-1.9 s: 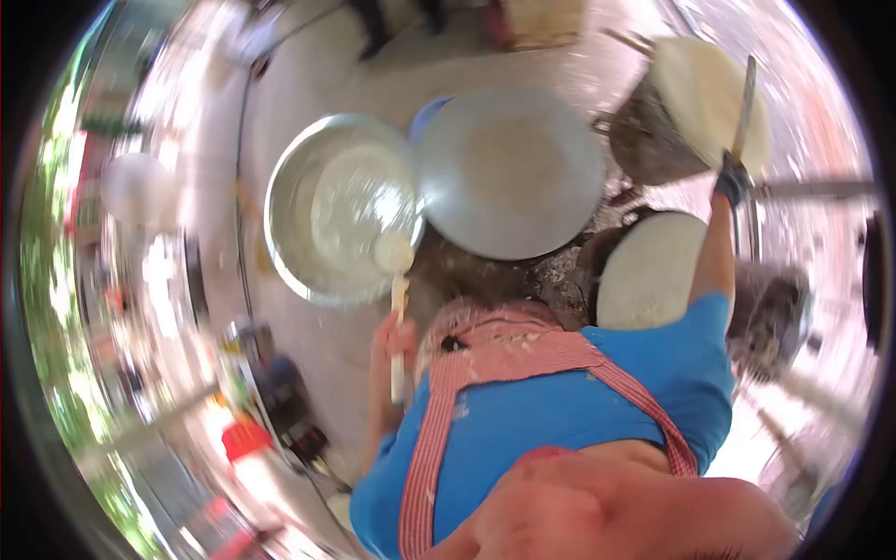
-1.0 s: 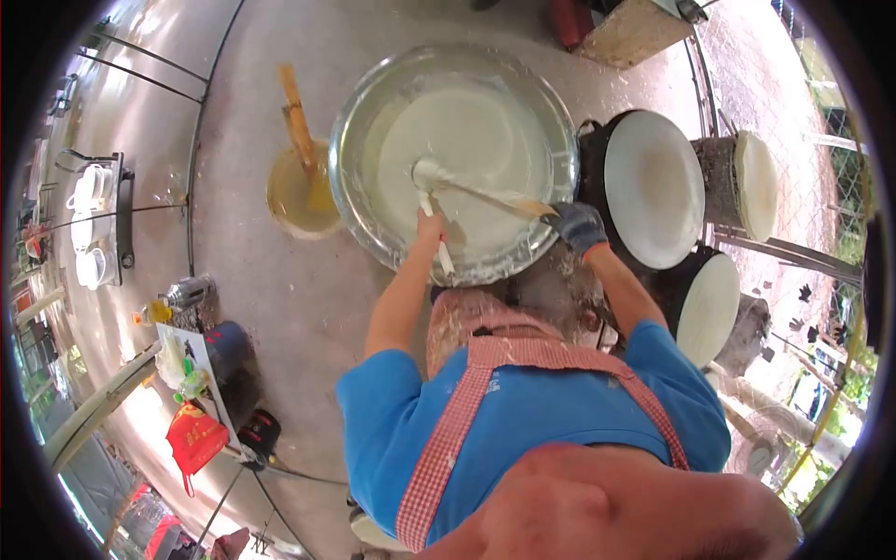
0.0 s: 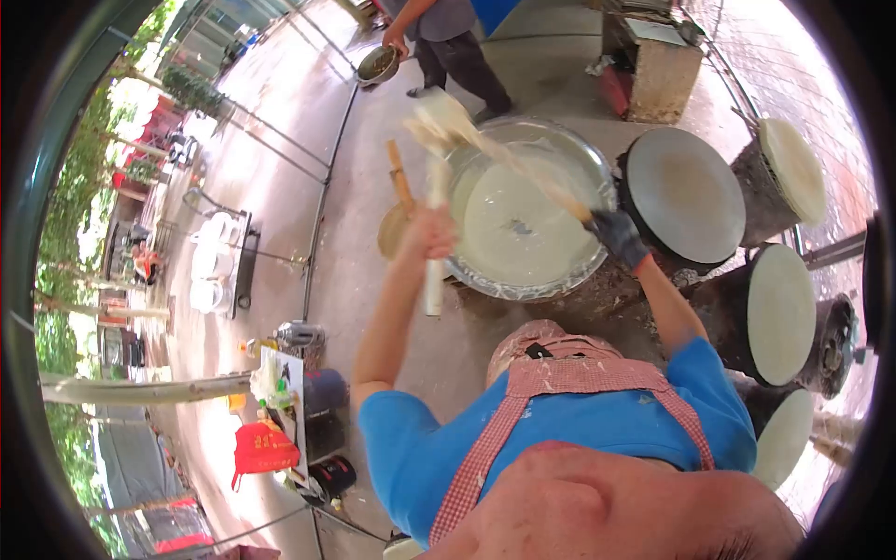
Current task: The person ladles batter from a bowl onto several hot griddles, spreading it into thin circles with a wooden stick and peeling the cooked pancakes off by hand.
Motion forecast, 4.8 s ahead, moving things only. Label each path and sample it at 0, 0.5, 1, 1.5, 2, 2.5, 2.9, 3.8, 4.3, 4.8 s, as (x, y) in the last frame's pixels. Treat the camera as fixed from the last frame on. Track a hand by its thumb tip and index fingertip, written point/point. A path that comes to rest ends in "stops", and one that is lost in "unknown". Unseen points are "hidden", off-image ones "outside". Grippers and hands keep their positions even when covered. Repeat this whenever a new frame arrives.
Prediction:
metal ladle with pale handle: (437, 193) (482, 214) (638, 247) (707, 184) (688, 128) (599, 202) (605, 201) (582, 244) (579, 261) (563, 277)
long flat wooden spreading stick: (521, 168) (562, 246) (671, 310) (745, 225) (736, 220) (709, 196) (695, 188) (728, 179) (696, 151) (674, 172)
left hand: (433, 200)/(434, 207) (487, 216)/(482, 221) (637, 237)/(650, 243) (708, 196)/(703, 184) (685, 151)/(688, 123) (585, 226)/(590, 198) (592, 228)/(598, 199) (594, 271)/(578, 249) (592, 289)/(583, 275) (581, 302)/(564, 287)
right hand: (598, 213)/(591, 210) (601, 296)/(607, 292) (683, 380)/(687, 376) (742, 300)/(751, 286) (730, 258)/(732, 256) (703, 227)/(700, 229) (702, 229)/(704, 230) (736, 218)/(730, 217) (733, 197)/(727, 198) (729, 196)/(723, 197)

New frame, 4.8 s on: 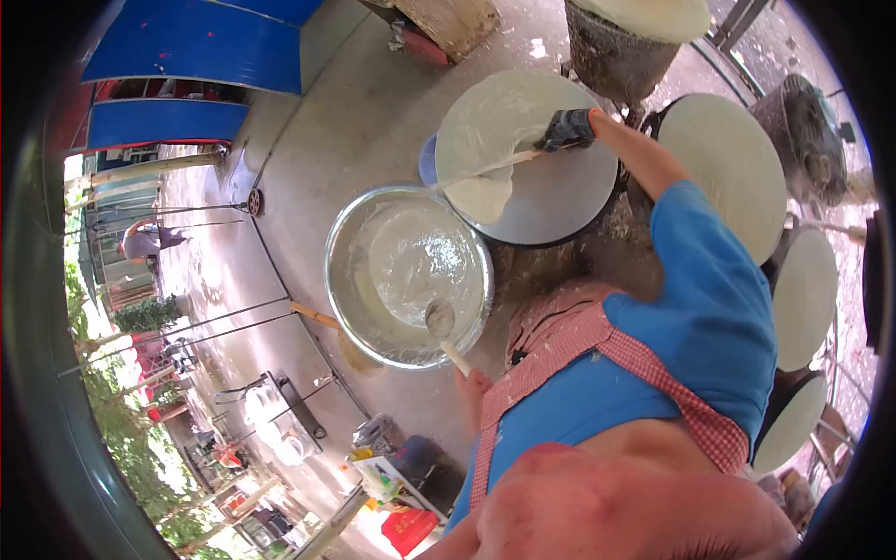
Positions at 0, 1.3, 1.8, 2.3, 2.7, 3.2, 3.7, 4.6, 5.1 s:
metal ladle with pale handle: (454, 356) (416, 403) (432, 400) (448, 379) (469, 360) (456, 371) (436, 348) (475, 289) (565, 377)
long flat wooden spreading stick: (483, 171) (571, 260) (544, 251) (569, 231) (601, 172) (593, 197) (607, 147) (549, 250) (645, 352)
left hand: (478, 367)/(463, 358) (429, 421)/(421, 404) (442, 419)/(439, 403) (457, 398)/(462, 392) (479, 380)/(473, 390) (464, 383)/(460, 393) (438, 357)/(441, 341) (486, 293)/(489, 300) (551, 388)/(569, 377)
right hand: (563, 134)/(560, 136) (573, 314)/(575, 300) (564, 275)/(568, 259) (596, 278)/(597, 265) (617, 227)/(617, 216) (602, 225)/(602, 220) (621, 196)/(621, 191) (595, 314)/(594, 296) (626, 415)/(642, 407)

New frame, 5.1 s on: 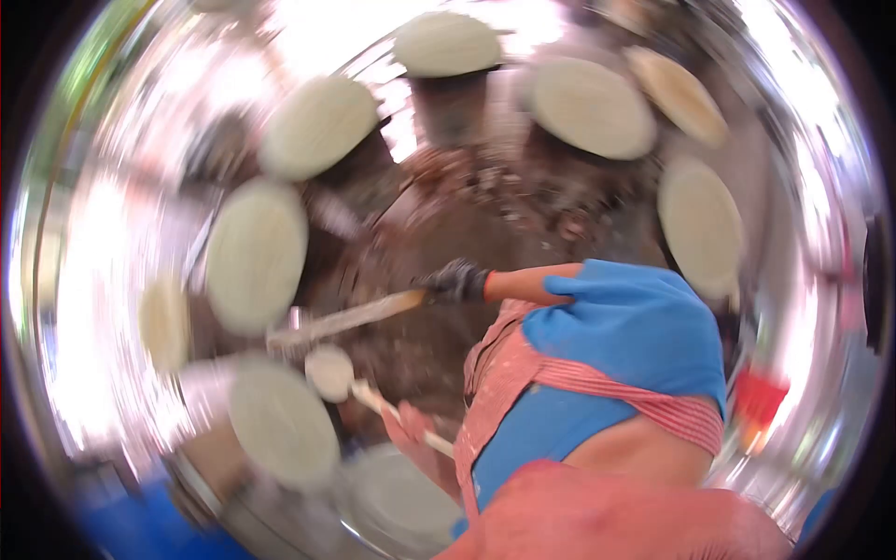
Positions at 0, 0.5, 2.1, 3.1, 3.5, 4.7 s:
metal ladle with pale handle: (372, 400) (506, 208) (540, 143) (531, 149) (443, 112) (376, 65)
long flat wooden spreading stick: (347, 319) (638, 157) (746, 91) (625, 76) (572, 78) (431, 40)
thin round pancake: (700, 225) (700, 225) (779, 196) (689, 121) stops
left hand: (383, 413)/(380, 391) (495, 218)/(514, 213) (532, 148)/(532, 152) (528, 154)/(536, 147) (441, 113)/(445, 114) (376, 68)/(379, 71)
right hand: (435, 298)/(422, 282) (650, 220)/(657, 217) (785, 132)/(787, 139) (701, 130)/(705, 145) (587, 100)/(587, 97) (465, 72)/(461, 74)

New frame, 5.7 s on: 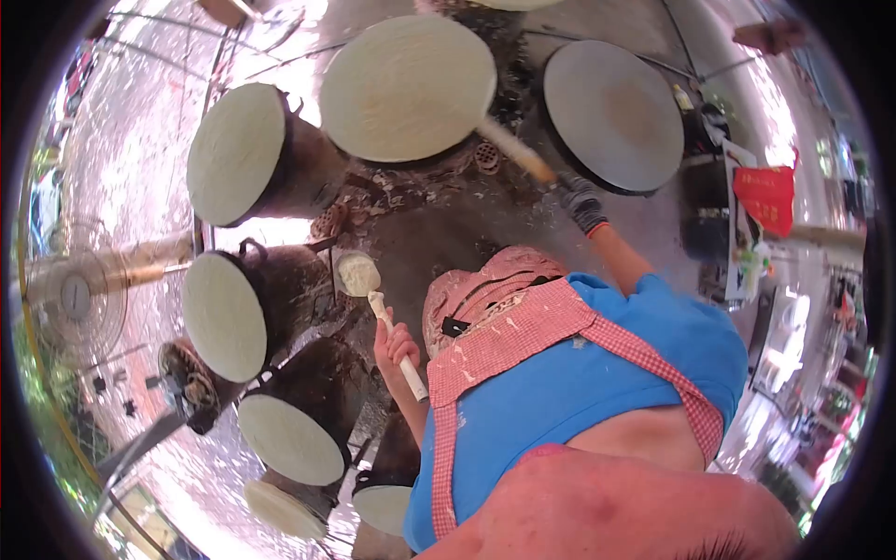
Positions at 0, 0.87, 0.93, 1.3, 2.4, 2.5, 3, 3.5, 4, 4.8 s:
metal ladle with pale handle: (381, 314) (384, 306) (384, 305) (390, 327) (349, 245) (357, 235) (356, 201) (367, 357) (538, 473) (567, 465)
long flat wooden spreading stick: (504, 143) (506, 195) (505, 193) (390, 209) hidden hidden outside (337, 49) (427, 468) (541, 494)
thin round pancake: (407, 88) (407, 88) (407, 88) (407, 88) outside outside outside stops
left hand: (378, 322)/(390, 307) (382, 313)/(395, 298) (381, 313)/(395, 298) (388, 335)/(398, 318) (350, 258)/(355, 239) (357, 249)/(365, 228) (350, 218)/(360, 195) (370, 358)/(372, 356) (540, 466)/(553, 460) (563, 465)/(565, 463)
right hand: (552, 187)/(556, 175) (580, 234)/(583, 212) (575, 233)/(578, 210) (468, 174)/(460, 163) outside outside outside (392, 64)/(395, 63) (410, 424)/(402, 415) (526, 489)/(517, 485)

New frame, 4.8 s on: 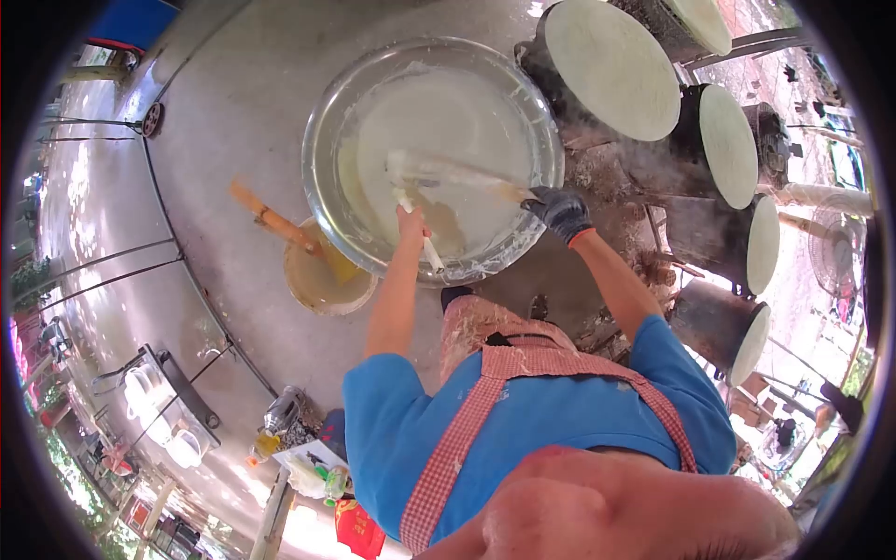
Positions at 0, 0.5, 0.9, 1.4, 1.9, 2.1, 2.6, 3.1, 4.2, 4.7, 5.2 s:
metal ladle with pale handle: (409, 210) (413, 144) (385, 129) (693, 320) (629, 501) (605, 514) (611, 523) (640, 464) (646, 446) (646, 436) (649, 431)
long flat wooden spreading stick: (465, 175) (545, 133) (521, 101) (653, 324) (567, 522) (573, 530) (556, 513) (569, 516) (591, 508) (577, 510) (598, 507)
left hand: (418, 209)/(410, 209) (422, 166)/(413, 165) (385, 153)/(386, 150) (689, 311)/(691, 333) (625, 500)/(627, 499) (601, 514)/(604, 514) (608, 511)/(613, 525) (636, 458)/(642, 466) (638, 446)/(647, 440) (635, 439)/(640, 433) (636, 436)/(644, 426)
right hand: (529, 202)/(538, 195) (601, 221)/(607, 193) (582, 217)/(578, 205) (615, 383)/(616, 374) (525, 522)/(517, 522) (542, 522)/(541, 529) (542, 503)/(539, 504) (557, 509)/(553, 510) (559, 515)/(557, 510) (554, 515)/(553, 510) (560, 518)/(560, 514)

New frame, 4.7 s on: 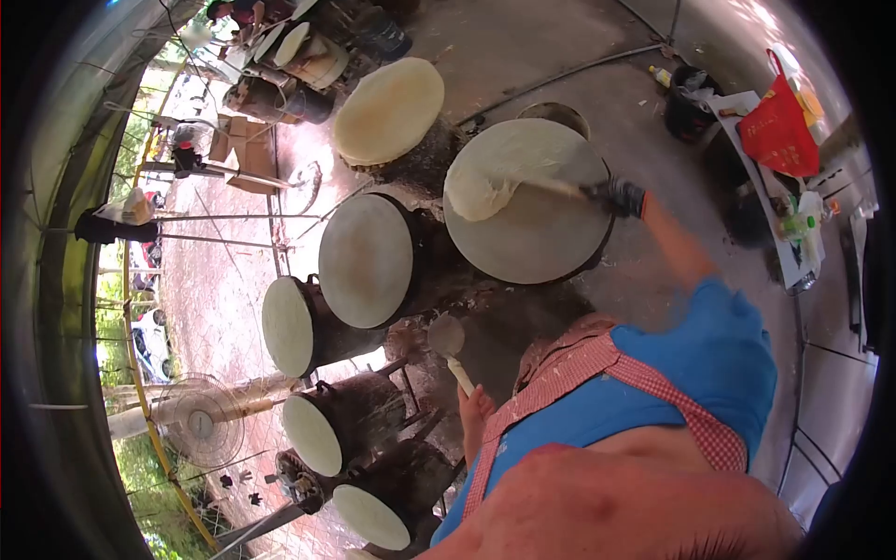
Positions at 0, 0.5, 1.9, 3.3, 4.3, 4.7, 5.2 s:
metal ladle with pale handle: (459, 372) (458, 385) (439, 409) (447, 416) (450, 396) (442, 392) (448, 314)
long flat wooden spreading stick: (535, 181) (494, 173) (596, 252) (565, 287) (609, 203) (599, 180) (565, 233)
left hand: (480, 385)/(468, 374) (482, 395)/(464, 385) (449, 424)/(446, 425) (456, 441)/(452, 451) (459, 415)/(464, 402) (445, 401)/(451, 389) (456, 318)/(447, 334)
right hand: (582, 194)/(579, 191) (566, 171)/(562, 169) (644, 327)/(643, 315) (586, 295)/(594, 293) (615, 270)/(612, 266) (617, 248)/(618, 236) (622, 272)/(620, 254)

